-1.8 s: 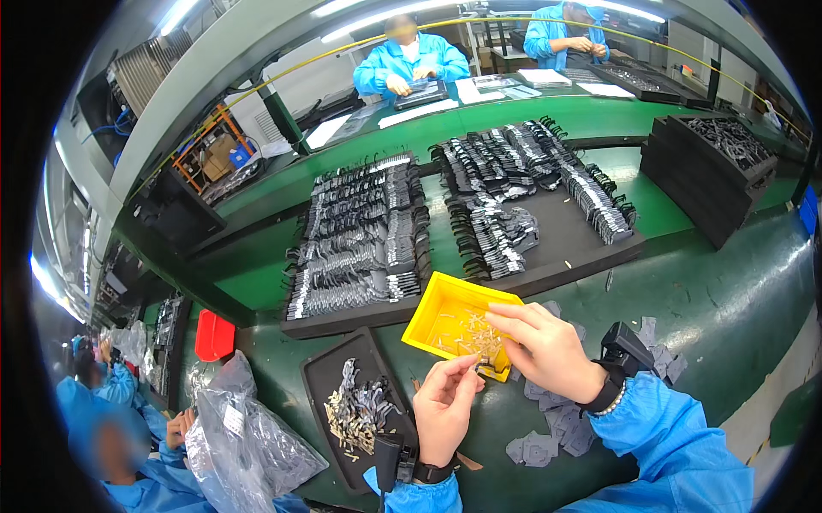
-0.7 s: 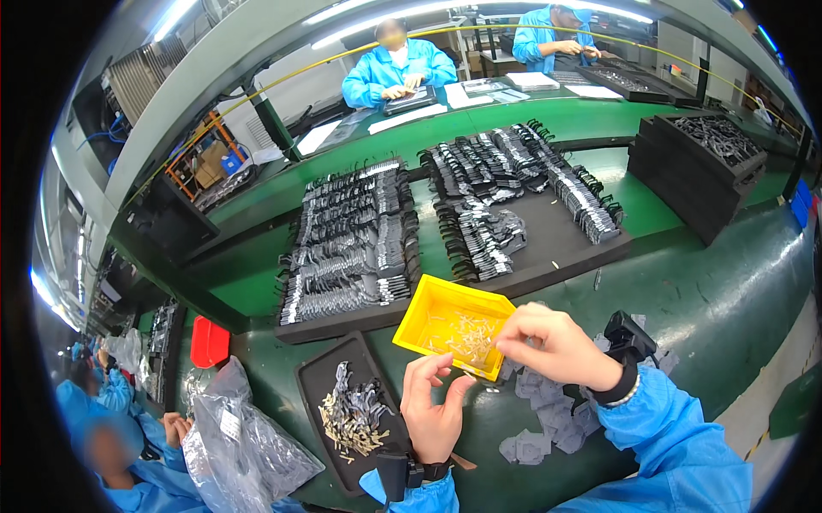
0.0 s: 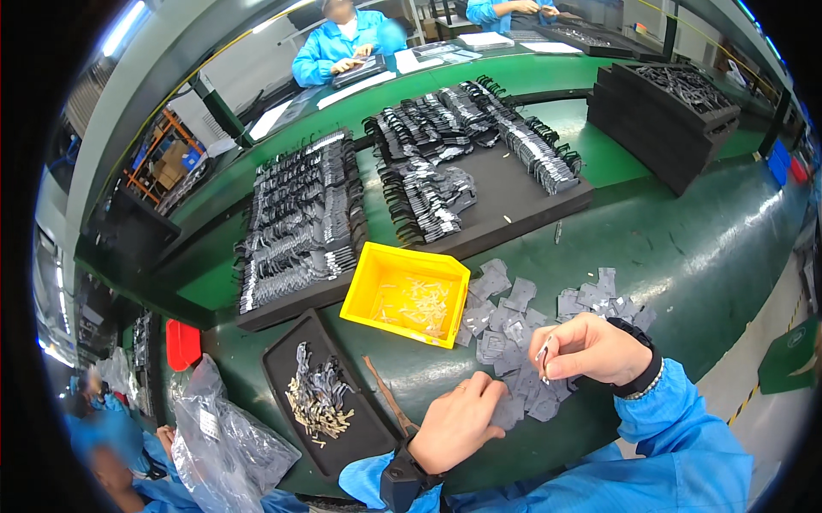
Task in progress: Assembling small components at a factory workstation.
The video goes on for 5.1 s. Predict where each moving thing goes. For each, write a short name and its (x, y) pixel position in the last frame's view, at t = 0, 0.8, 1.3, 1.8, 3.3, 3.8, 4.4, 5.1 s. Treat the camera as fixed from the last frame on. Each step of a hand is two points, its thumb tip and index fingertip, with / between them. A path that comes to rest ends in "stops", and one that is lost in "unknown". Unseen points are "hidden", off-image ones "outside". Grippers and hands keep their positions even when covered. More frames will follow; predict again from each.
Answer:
black flex cable with white label: (543, 360) (543, 344) (527, 351) (500, 357) hidden (498, 362) stops
flat gray plastic plate: (507, 412) (509, 371) (489, 382) (493, 380) hidden (491, 381) stops
left hand: (504, 434)/(505, 392) (495, 380)/(497, 365) (466, 371)/(475, 357) (480, 371)/(484, 360) unknown
right hand: (549, 373)/(548, 376) (549, 357)/(547, 364) (532, 366)/(523, 370) (508, 370)/(500, 374) unknown

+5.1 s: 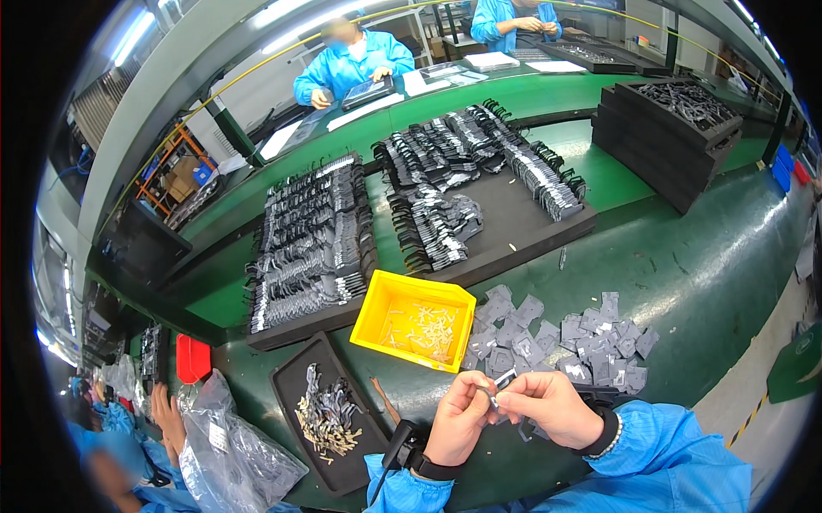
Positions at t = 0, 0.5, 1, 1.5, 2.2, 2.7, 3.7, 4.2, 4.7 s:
black flex cable with white label: (501, 386) (502, 386) (501, 385) (502, 386) (505, 392) (505, 383) (506, 387) (512, 365) (503, 380)
right hand: (502, 400)/(499, 405) (504, 398)/(498, 404) (504, 398)/(498, 404) (504, 401)/(500, 405) (503, 413)/(505, 411) (505, 402)/(505, 404) (505, 403)/(507, 406) (516, 383)/(514, 387) (514, 395)/(502, 393)

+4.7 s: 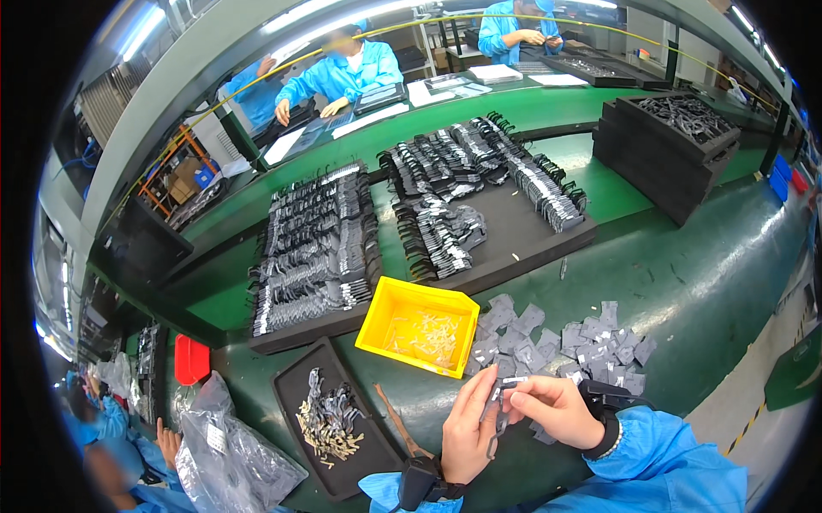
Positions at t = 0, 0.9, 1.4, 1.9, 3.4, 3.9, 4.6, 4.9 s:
black flex cable with white label: (505, 386) (475, 403) (475, 403) (474, 409) (476, 415) (475, 407) (473, 408) (481, 399)
left hand: (493, 402)/(494, 370) (491, 401)/(491, 379) (493, 402)/(494, 383) (498, 405)/(499, 388) (501, 414)/(499, 400) (488, 410)/(484, 396) (495, 411)/(491, 387) (491, 407)/(488, 387)
right hand: (516, 401)/(504, 399) (508, 415)/(509, 394) (510, 407)/(508, 392) (513, 408)/(511, 397) (513, 413)/(513, 406) (507, 419)/(504, 397) (510, 413)/(507, 407) (509, 409)/(509, 405)

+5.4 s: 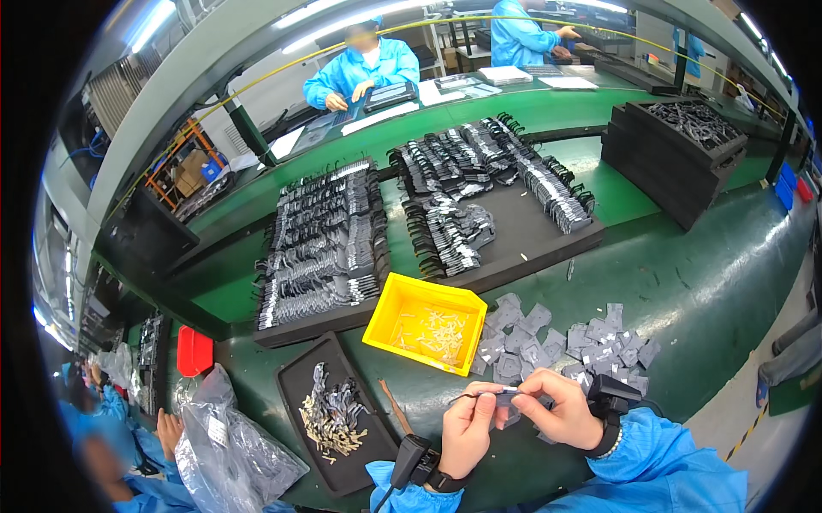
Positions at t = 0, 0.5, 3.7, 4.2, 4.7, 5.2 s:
black flex cable with white label: (491, 392) (540, 238) hidden hidden hidden hidden
flat gray plastic plate: (505, 399) (530, 252) hidden hidden hidden hidden
black flex cable with gold tab: hidden hidden (338, 431) (338, 441) (337, 448) (297, 457)
left hand: (494, 400)/(500, 390) (521, 406)/(510, 376) (331, 433)/(333, 417) (328, 436)/(331, 420) (338, 452)/(341, 435) (291, 454)/(286, 439)
right hand: (518, 404)/(521, 397) (554, 248)/(550, 235) (489, 464)/(487, 459) (428, 476)/(423, 463) (366, 447)/(364, 438) (379, 436)/(363, 407)

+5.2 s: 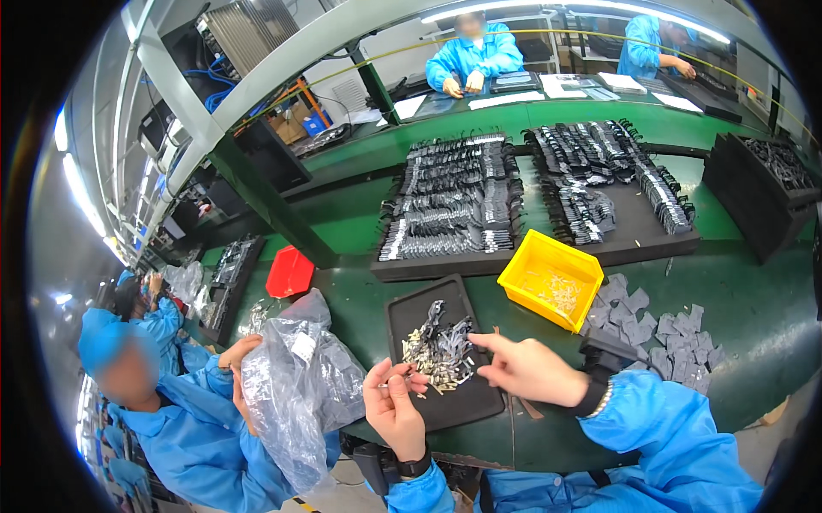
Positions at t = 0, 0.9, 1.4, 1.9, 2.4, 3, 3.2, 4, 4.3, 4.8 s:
black flex cable with gold tab: (399, 380) (566, 328) (551, 328) (556, 334) (553, 329) (536, 317) (557, 315) (558, 327) (559, 328) (566, 324)
left hand: (395, 376)/(393, 360) (568, 329)/(570, 316) (550, 326)/(548, 323) (555, 333)/(556, 324) (552, 332)/(553, 323) (544, 322)/(540, 305) (556, 330)/(545, 307) (560, 333)/(564, 324) (555, 329)/(560, 326) (557, 325)/(568, 324)
right hand: (484, 374)/(475, 345) (583, 314)/(576, 308) (571, 325)/(573, 313) (572, 328)/(572, 318) (571, 332)/(572, 322) (580, 302)/(581, 290) (572, 315)/(571, 298) (573, 311)/(572, 310) (578, 312)/(576, 299) (580, 309)/(578, 307)

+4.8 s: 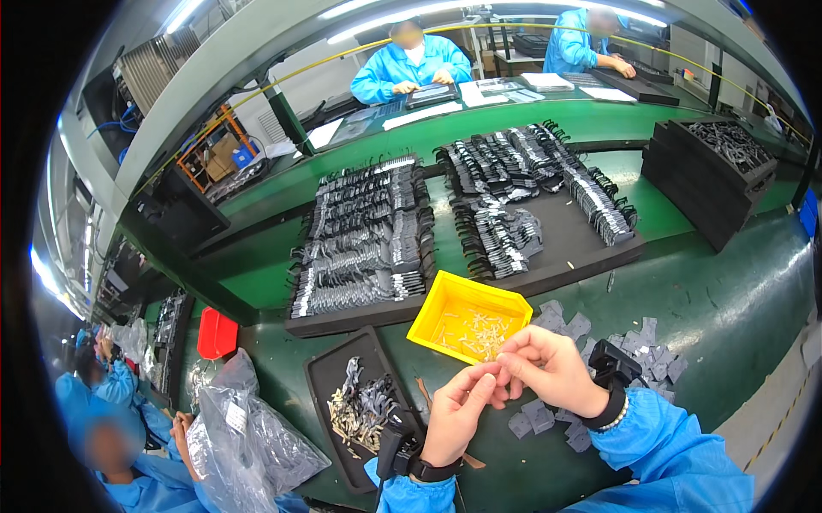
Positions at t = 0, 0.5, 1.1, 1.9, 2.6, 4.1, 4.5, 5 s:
black flex cable with gold tab: (500, 364) (501, 350) (501, 350) (476, 316) (492, 348) (471, 367) (472, 365) (460, 366)
left hand: (484, 375)/(499, 370) (462, 370)/(474, 363) (457, 364)/(469, 360) (484, 369)/(454, 339) (479, 372)/(479, 354) (471, 377)/(469, 370) (465, 372)/(467, 366) (470, 376)/(471, 371)
right hand: (507, 358)/(505, 354) (519, 322)/(529, 303) (523, 329)/(523, 319) (511, 313)/(512, 308) (529, 335)/(531, 329) (491, 377)/(489, 366) (487, 368)/(488, 358) (491, 379)/(485, 365)

